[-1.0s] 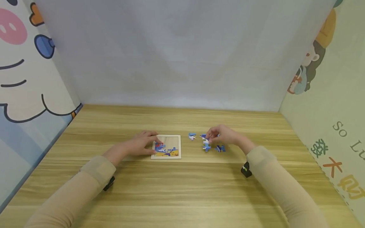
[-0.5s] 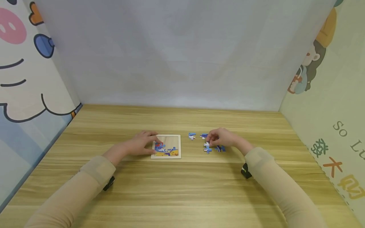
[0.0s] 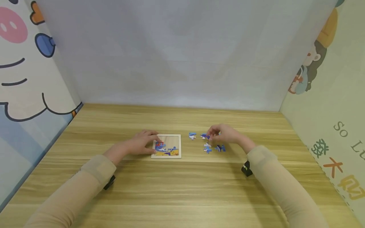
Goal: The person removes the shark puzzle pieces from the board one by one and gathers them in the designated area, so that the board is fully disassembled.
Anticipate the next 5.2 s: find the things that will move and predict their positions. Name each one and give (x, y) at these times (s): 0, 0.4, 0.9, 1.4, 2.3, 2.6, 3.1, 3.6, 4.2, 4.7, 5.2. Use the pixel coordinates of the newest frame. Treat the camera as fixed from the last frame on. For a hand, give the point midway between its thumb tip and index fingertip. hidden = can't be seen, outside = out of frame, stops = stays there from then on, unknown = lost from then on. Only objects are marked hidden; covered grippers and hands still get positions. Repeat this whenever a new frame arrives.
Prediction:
red and blue puzzle piece: (160, 145) (160, 145) (160, 145) (160, 145) (160, 145) (160, 145) (160, 145) (159, 144) (161, 142) (169, 138) (182, 137)
right hand: (205, 137) (202, 133) (191, 128) (173, 135) (162, 144) (162, 145) (162, 144) (162, 142) (164, 139) (171, 135) (184, 134)

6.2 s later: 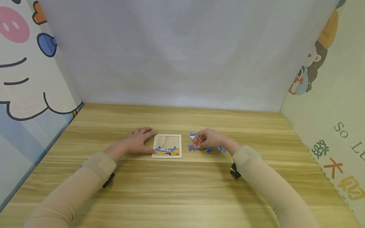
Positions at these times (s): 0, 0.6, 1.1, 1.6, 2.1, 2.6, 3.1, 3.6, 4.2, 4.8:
orange, yellow and blue corner puzzle piece: (175, 151) (175, 151) (175, 151) (175, 151) (175, 152) (175, 152) (176, 150) (184, 145) (203, 145) (220, 150)
right hand: (193, 144) (190, 140) (179, 143) (174, 147) (174, 148) (173, 147) (175, 144) (183, 140) (200, 139) (216, 145)

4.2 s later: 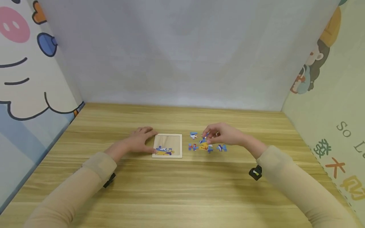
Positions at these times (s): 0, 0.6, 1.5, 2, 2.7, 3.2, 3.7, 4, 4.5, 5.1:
orange, yellow and blue corner puzzle piece: (204, 144) (221, 150) (226, 161) stops
right hand: (201, 139) (217, 145) (221, 156) (221, 155) (207, 140) (188, 135) (174, 138) (168, 145) stops

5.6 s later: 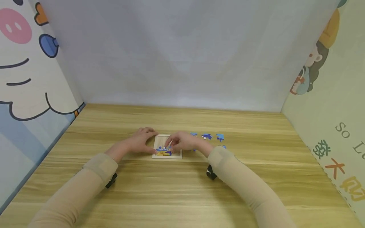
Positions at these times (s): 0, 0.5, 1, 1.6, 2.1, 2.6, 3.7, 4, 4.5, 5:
dark blue, white and yellow edge puzzle piece: (167, 152) (170, 146) (179, 144) (199, 148) (208, 158) (210, 162) stops
right hand: (167, 146) (171, 142) (179, 140) (199, 145) (206, 153) (208, 158) (201, 147) (193, 141) (176, 140) (165, 143)

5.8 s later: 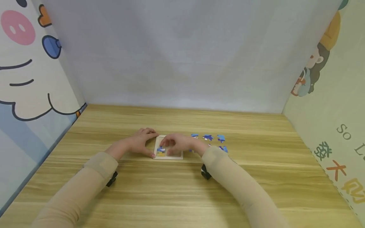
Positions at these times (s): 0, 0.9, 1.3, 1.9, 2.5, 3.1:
yellow and light blue corner puzzle piece: (161, 152) (161, 151) (164, 151) (175, 144) (194, 151) (195, 161)
right hand: (163, 148) (162, 146) (165, 145) (175, 140) (193, 146) (194, 156)

